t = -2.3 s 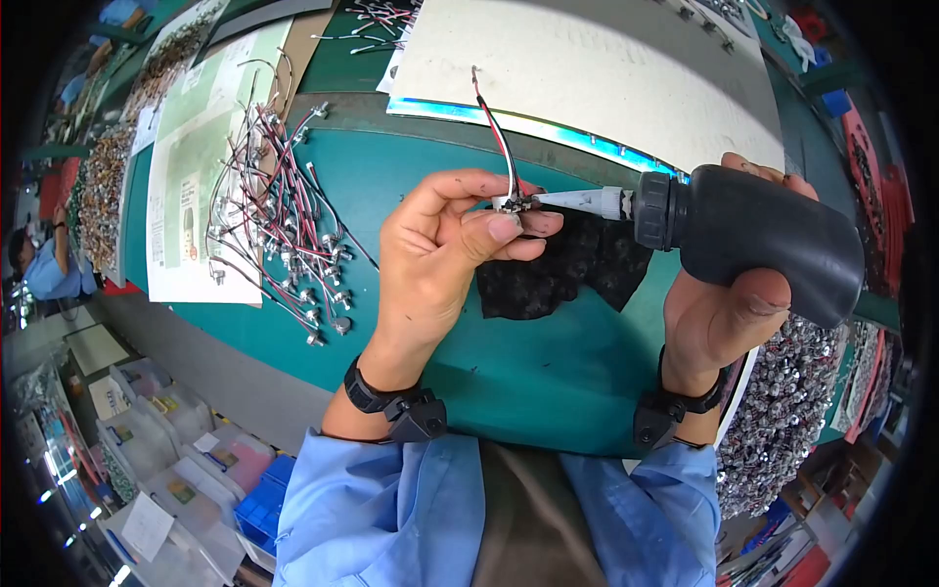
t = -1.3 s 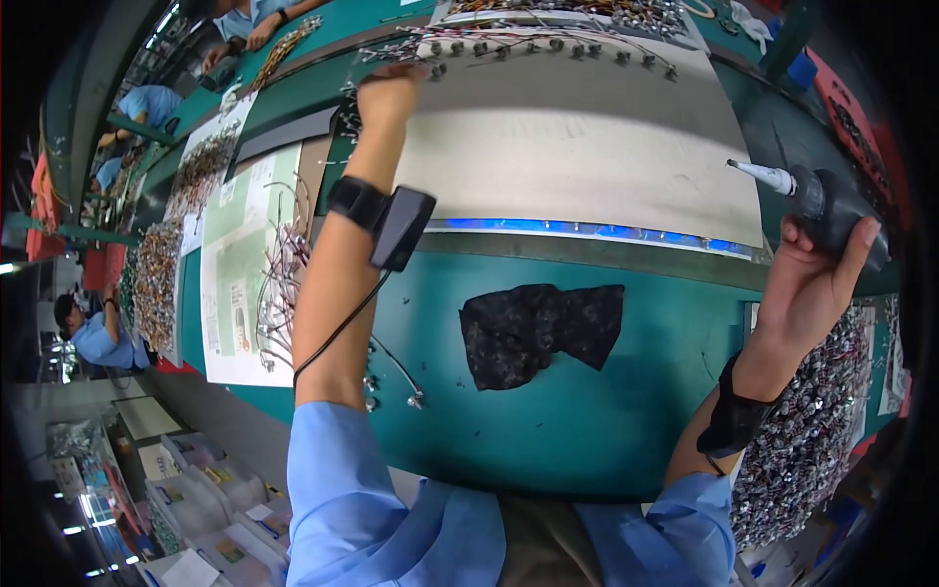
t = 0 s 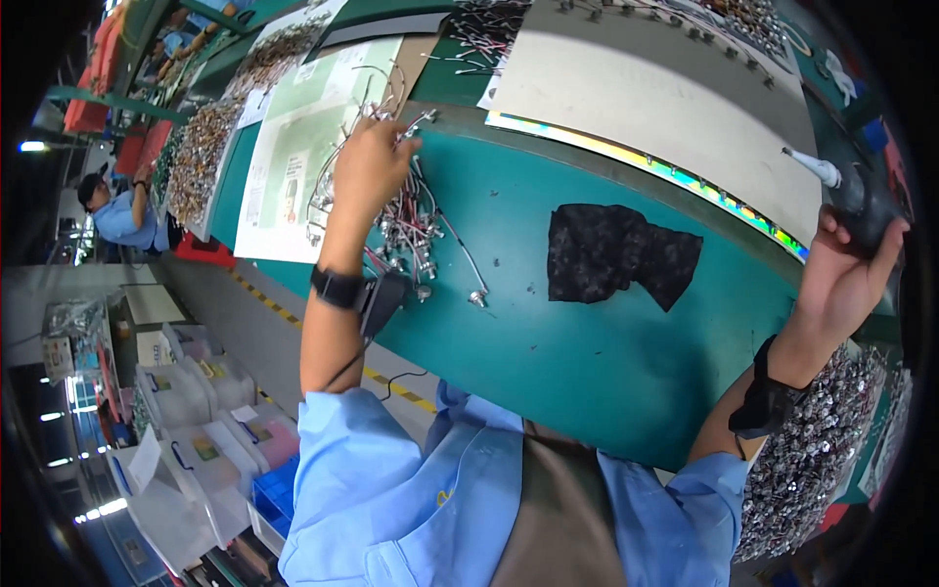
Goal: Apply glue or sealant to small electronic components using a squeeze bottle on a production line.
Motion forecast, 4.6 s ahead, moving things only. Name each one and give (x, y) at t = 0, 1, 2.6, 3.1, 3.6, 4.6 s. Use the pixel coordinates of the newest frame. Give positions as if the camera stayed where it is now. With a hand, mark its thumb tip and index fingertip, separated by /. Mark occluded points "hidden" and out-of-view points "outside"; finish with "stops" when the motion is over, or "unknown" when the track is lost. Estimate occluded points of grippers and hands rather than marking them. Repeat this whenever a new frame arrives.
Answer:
dark squeeze bottle with white nozzle: (858, 205) (859, 211) (726, 198) (728, 197) (758, 188) (801, 176)
small metal component with wires: (406, 134) (424, 90) hidden (571, 199) (570, 198) (564, 194)
left hand: (418, 144)/(403, 137) (409, 91)/(410, 79) unknown
right hand: (894, 234)/(879, 191) (897, 235)/(874, 186) (746, 224)/(751, 148) (750, 222)/(752, 146) unknown

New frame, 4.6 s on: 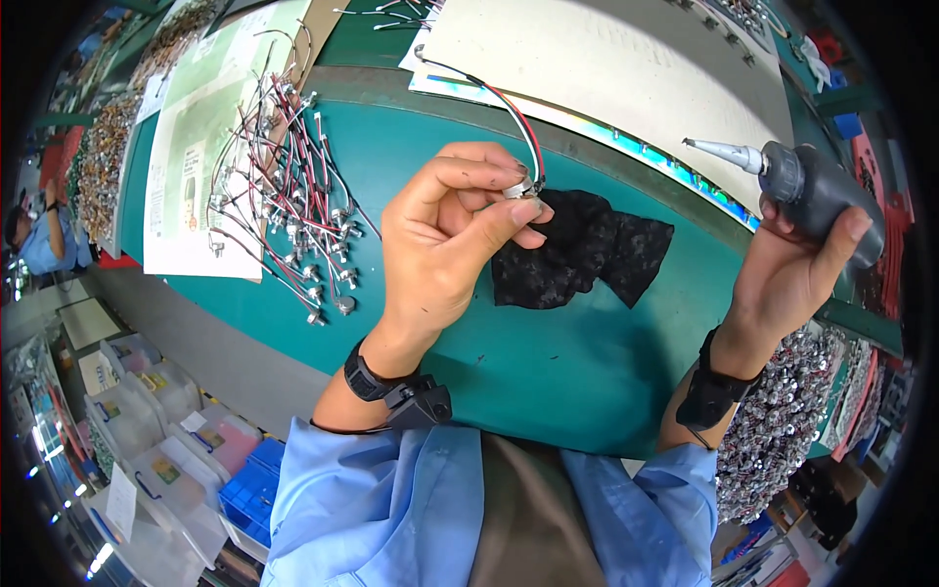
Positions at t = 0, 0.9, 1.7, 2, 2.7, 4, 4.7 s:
dark squeeze bottle with white nozzle: (814, 194) (753, 235) (882, 258) (875, 265) (877, 276) (675, 180) (762, 223)
small metal component with wires: (527, 189) (536, 199) (513, 177) (340, 48) outside hidden hidden
left hand: (522, 210)/(511, 182) (525, 217)/(523, 192) (509, 196)/(500, 168) (335, 60)/(324, 42) outside (552, 228)/(553, 213) (565, 222)/(563, 213)
right hand: (859, 227)/(829, 165) (780, 293)/(781, 161) (901, 312)/(890, 243) (894, 293)/(885, 247) (894, 307)/(887, 261) (683, 171)/(666, 175) (770, 222)/(779, 187)

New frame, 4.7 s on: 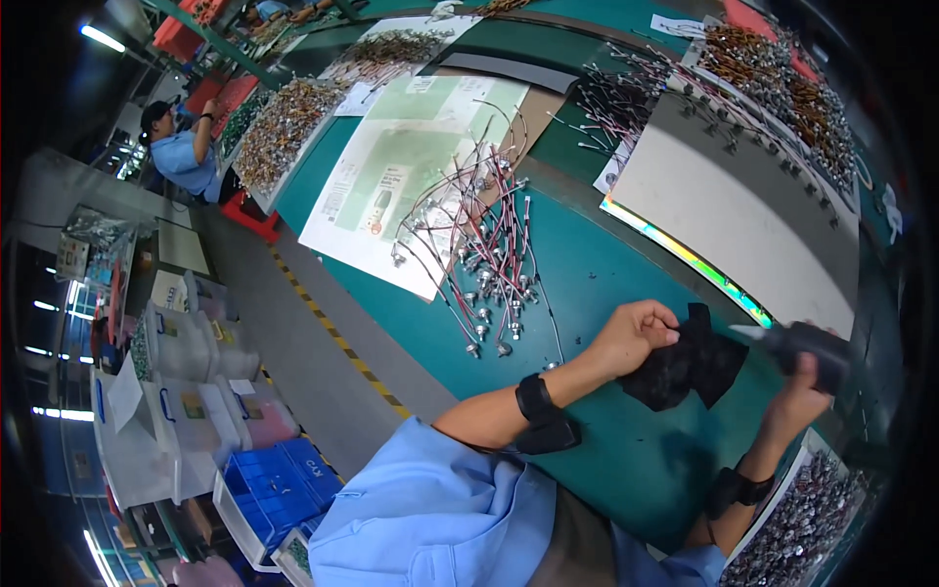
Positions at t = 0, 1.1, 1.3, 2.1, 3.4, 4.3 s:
dark squeeze bottle with white nozzle: (807, 352) (754, 360) (754, 359) (788, 357) (759, 359) (760, 359)
black cloth: (687, 362) (678, 339) stops
small metal component with wires: hidden (501, 159) (428, 121) (637, 289) hidden (656, 324)
left hand: (676, 336)/(675, 329) (503, 162)/(495, 154) (436, 122)/(429, 110) (635, 293)/(637, 279) unknown
right hand: (811, 349)/(825, 326) (783, 365)/(765, 343) (780, 364)/(762, 341) (813, 377)/(804, 325) (755, 383)/(784, 327) (758, 380)/(785, 327)

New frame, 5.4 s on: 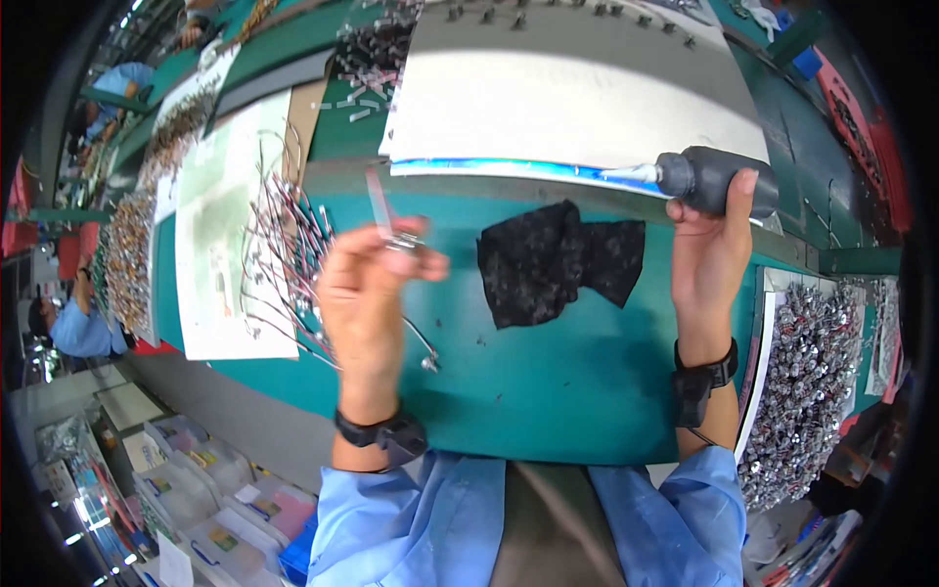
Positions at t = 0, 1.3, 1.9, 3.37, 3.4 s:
dark squeeze bottle with white nozzle: (714, 181) (817, 187) (783, 177) (688, 238) (689, 239)
small metal component with wires: (403, 244) (525, 18) hidden hidden hidden
small metal component with wires: hidden hidden (370, 314) (534, 249) (535, 251)
left hand: (402, 246)/(396, 225) (529, 21)/(511, 15) (392, 329)/(371, 322) (532, 258)/(530, 242) (533, 259)/(530, 242)
right hand: (756, 182)/(715, 152) (849, 199)/(832, 179) (823, 184)/(796, 156) (698, 260)/(704, 184) (697, 259)/(704, 185)

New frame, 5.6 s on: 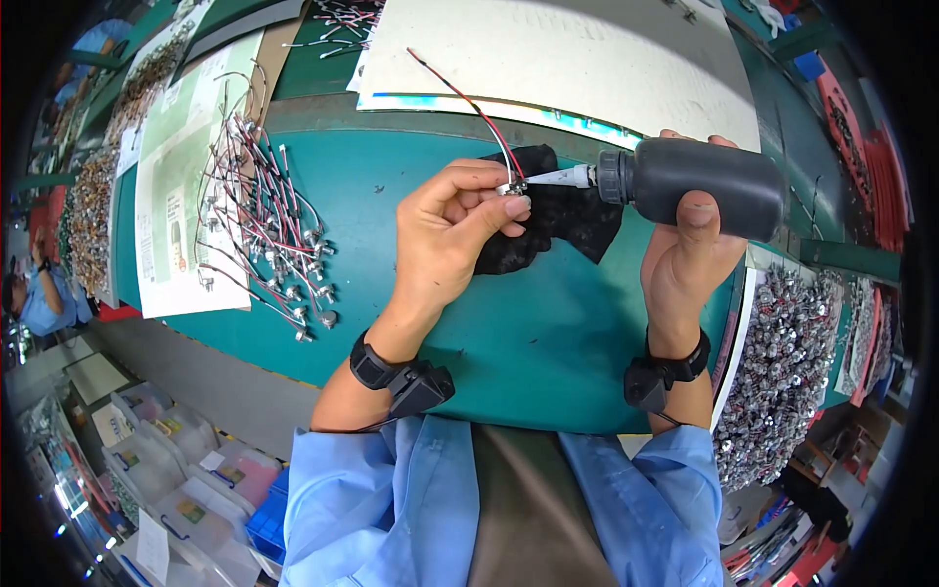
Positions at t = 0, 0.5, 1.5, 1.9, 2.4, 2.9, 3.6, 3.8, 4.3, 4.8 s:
dark squeeze bottle with white nozzle: hidden (706, 168) (800, 179) (815, 184) (807, 179) (706, 152) (707, 162) (728, 163) (729, 153) (735, 157)
small metal component with wires: (514, 188) (498, 185) outside outside outside hidden hidden hidden hidden hidden
small metal component with wires: hidden hidden hidden hidden hidden (320, 254) (328, 241) (340, 174) (404, 163) (390, 165)
left hand: (512, 201)/(510, 182) (496, 199)/(496, 176) outside outside outside (322, 269)/(307, 260) (332, 256)/(323, 248) (365, 220)/(366, 206) (422, 195)/(417, 184) (403, 179)/(396, 169)

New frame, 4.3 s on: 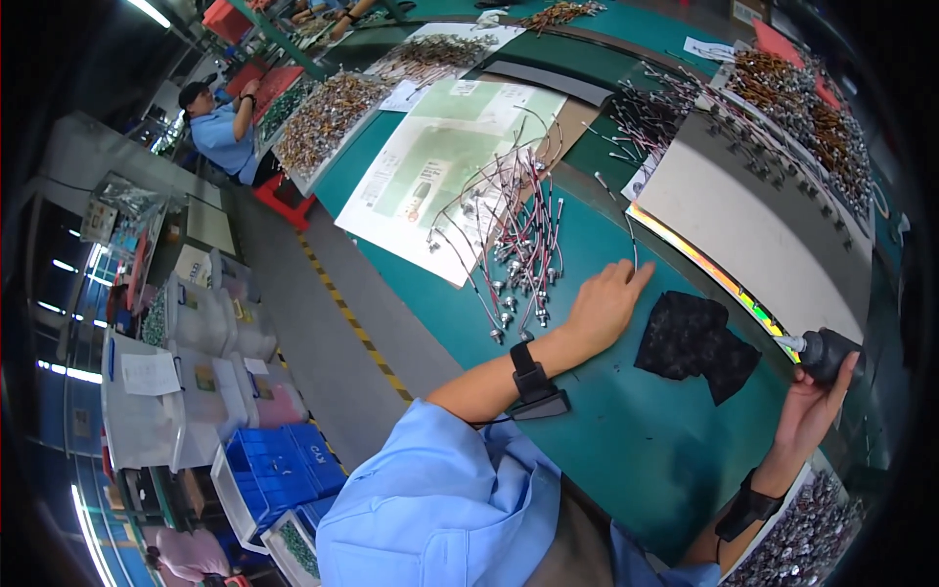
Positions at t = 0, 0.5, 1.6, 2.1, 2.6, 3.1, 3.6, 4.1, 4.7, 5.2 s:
dark squeeze bottle with white nozzle: (827, 355) (830, 359) (802, 368) (800, 367) (797, 366) (802, 366) (799, 366) (806, 358) (813, 350) (865, 376)
small metal component with wires: (635, 269) (634, 265) (696, 324) (696, 325) (696, 326) (697, 325) (697, 325) (696, 326) (696, 320) (744, 114)
left hand: (635, 297)/(635, 288) (638, 279)/(636, 270) (693, 332)/(699, 319) (692, 335)/(699, 321) (693, 336)/(699, 322) (693, 333)/(699, 320) (692, 332)/(698, 318) (691, 334)/(697, 318) (690, 325)/(694, 310) (756, 122)/(745, 114)
right hand: (853, 359)/(841, 340) (855, 360)/(843, 338) (811, 381)/(822, 341) unknown

